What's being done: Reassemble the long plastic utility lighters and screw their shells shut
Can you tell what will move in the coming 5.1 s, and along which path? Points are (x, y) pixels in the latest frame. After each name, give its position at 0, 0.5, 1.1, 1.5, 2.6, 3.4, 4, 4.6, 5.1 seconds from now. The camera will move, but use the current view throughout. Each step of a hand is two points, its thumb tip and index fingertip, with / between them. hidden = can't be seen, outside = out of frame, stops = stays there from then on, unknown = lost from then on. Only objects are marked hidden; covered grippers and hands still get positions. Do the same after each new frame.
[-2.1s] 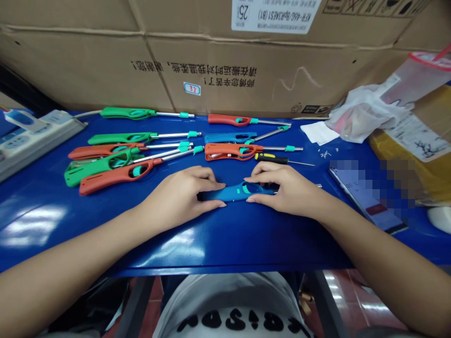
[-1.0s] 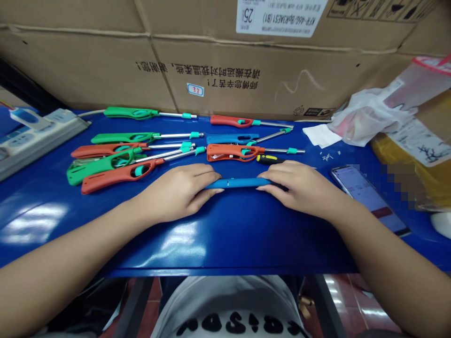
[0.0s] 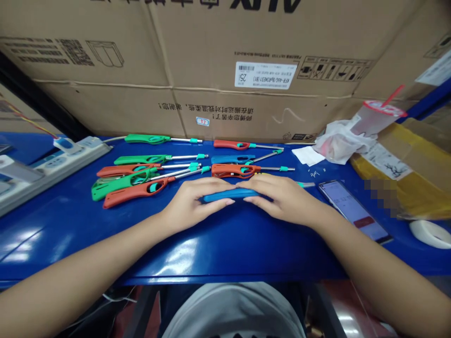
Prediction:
blue utility lighter: (237, 194) (240, 194) (239, 189) (238, 188) (248, 198) (244, 195) (247, 198) stops
black and yellow screwdriver: (268, 175) (268, 175) (268, 175) (268, 175) (268, 175) (275, 175) (308, 144) (333, 145) (332, 145)
left hand: (232, 203)/(239, 191) (235, 200)/(238, 190) (231, 195)/(231, 183) (230, 190)/(228, 183) (233, 205)/(238, 189) (229, 202)/(231, 190) (229, 206)/(232, 194) stops
right hand: (248, 198)/(237, 186) (248, 201)/(242, 191) (255, 195)/(255, 195) (255, 196)/(262, 200) (249, 210)/(254, 208) (257, 181)/(257, 181) (300, 150)/(301, 139) (324, 147)/(334, 139) (324, 148)/(335, 139)

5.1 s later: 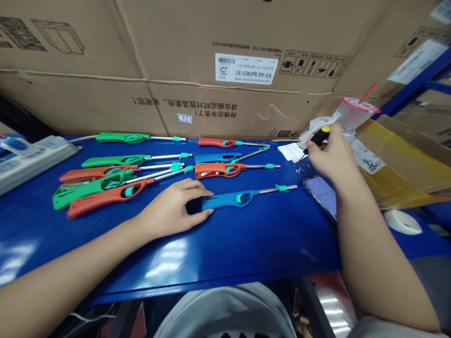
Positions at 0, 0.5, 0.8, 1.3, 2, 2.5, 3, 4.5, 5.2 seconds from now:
blue utility lighter: (234, 199) (243, 206) (241, 206) (242, 207) (242, 207) (242, 207) (242, 207) (243, 207) (240, 209)
black and yellow screwdriver: (314, 143) (290, 143) (247, 162) (256, 166) (251, 165) (250, 167) (242, 173) (252, 163) (238, 184)
small silver screw: hidden (247, 176) (210, 205) (214, 198) (210, 196) (209, 197) (207, 197) (210, 197) (211, 214)
left hand: (213, 210)/(216, 197) (221, 219)/(226, 203) (220, 216)/(223, 198) (215, 202)/(219, 190) (214, 200)/(214, 200) (215, 202)/(214, 203) (212, 200)/(211, 202) (220, 223)/(224, 202) (223, 227)/(225, 208)
right hand: (308, 145)/(317, 137) (291, 135)/(304, 127) (247, 152)/(256, 146) (262, 155)/(268, 150) (257, 156)/(264, 151) (254, 158)/(261, 152) (244, 163)/(252, 155) (248, 159)/(261, 136) (229, 187)/(235, 161)

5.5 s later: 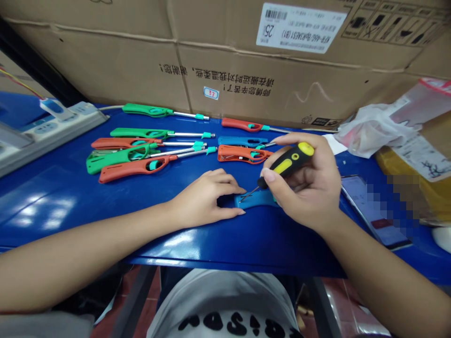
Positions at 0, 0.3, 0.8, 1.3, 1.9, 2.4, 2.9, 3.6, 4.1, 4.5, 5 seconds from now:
black and yellow screwdriver: (276, 170) (275, 170) (276, 172) (269, 178) (275, 174) (271, 173) (278, 176) (277, 172) (277, 176) (280, 177) (275, 171)
right hand: (261, 176)/(275, 145) (261, 175)/(275, 144) (260, 181)/(276, 146) (258, 192)/(278, 137) (262, 182)/(267, 144) (266, 186)/(268, 139) (260, 182)/(267, 140) (267, 181)/(272, 125) (266, 183)/(271, 142) (264, 182)/(271, 141) (271, 179)/(276, 122)

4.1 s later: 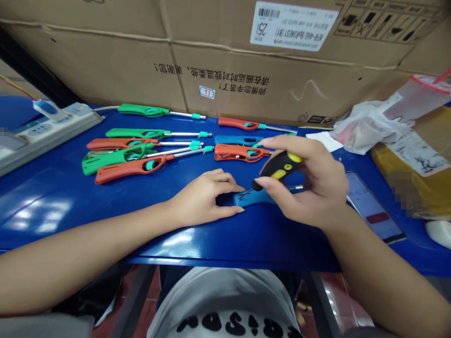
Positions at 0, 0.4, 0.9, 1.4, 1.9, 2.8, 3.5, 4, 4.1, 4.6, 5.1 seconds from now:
black and yellow screwdriver: (271, 173) (274, 174) (269, 168) (270, 169) (265, 173) (258, 171) (252, 170) (252, 177) (258, 176) (252, 177) (257, 172)
right hand: (261, 180)/(263, 138) (258, 179)/(263, 138) (265, 175)/(267, 119) (263, 176)/(264, 126) (262, 183)/(256, 135) (249, 181)/(236, 140) (254, 177)/(237, 149) (253, 183)/(239, 158) (250, 184)/(242, 158) (258, 184)/(235, 162) (260, 178)/(240, 148)

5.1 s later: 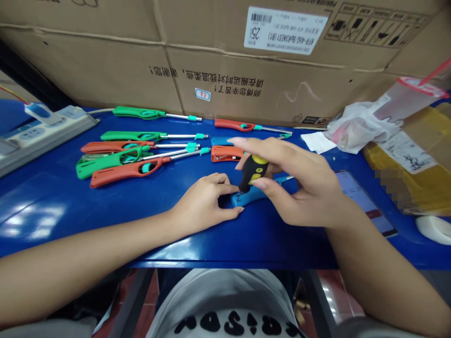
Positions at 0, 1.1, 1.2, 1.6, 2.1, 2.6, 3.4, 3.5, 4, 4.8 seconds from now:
left hand: (242, 207)/(243, 196) (239, 206)/(238, 197) (239, 206)/(238, 196) (239, 205)/(238, 194) (238, 203)/(232, 190) (239, 204)/(234, 193) stops
right hand: (255, 180)/(234, 151) (249, 185)/(227, 158) (253, 179)/(230, 158) (249, 183)/(230, 144) (252, 183)/(230, 139) (248, 184)/(226, 148) (239, 187)/(227, 156) (247, 185)/(227, 150) (247, 182)/(226, 151) (242, 183)/(226, 164)

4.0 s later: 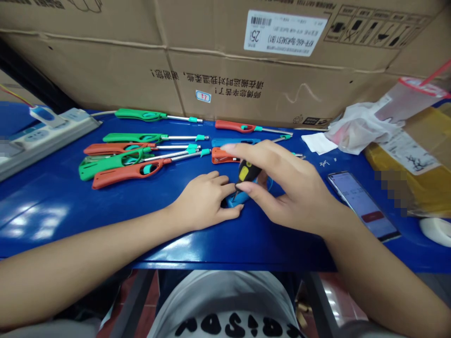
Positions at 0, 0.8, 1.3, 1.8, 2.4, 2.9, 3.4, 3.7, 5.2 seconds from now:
blue utility lighter: (252, 189) (253, 187) (253, 187) (253, 187) (250, 191) (249, 192) (235, 198) (237, 195) (236, 181)
black and yellow screwdriver: (247, 174) (243, 179) (244, 177) (242, 178) (244, 169) (251, 171) (270, 153) (256, 171) (253, 170)
left hand: (240, 204)/(233, 195) (240, 204)/(234, 195) (240, 204)/(232, 196) (240, 203)/(233, 195) (241, 205)/(234, 195) (240, 205)/(229, 197) (220, 217)/(213, 193) (227, 203)/(228, 191) (235, 181)/(230, 187)
right hand: (247, 184)/(226, 153) (242, 185)/(226, 165) (241, 187)/(231, 162) (239, 185)/(228, 164) (244, 176)/(236, 147) (251, 177)/(256, 142) (279, 159)/(279, 144) (264, 175)/(259, 169) (264, 187)/(257, 184)

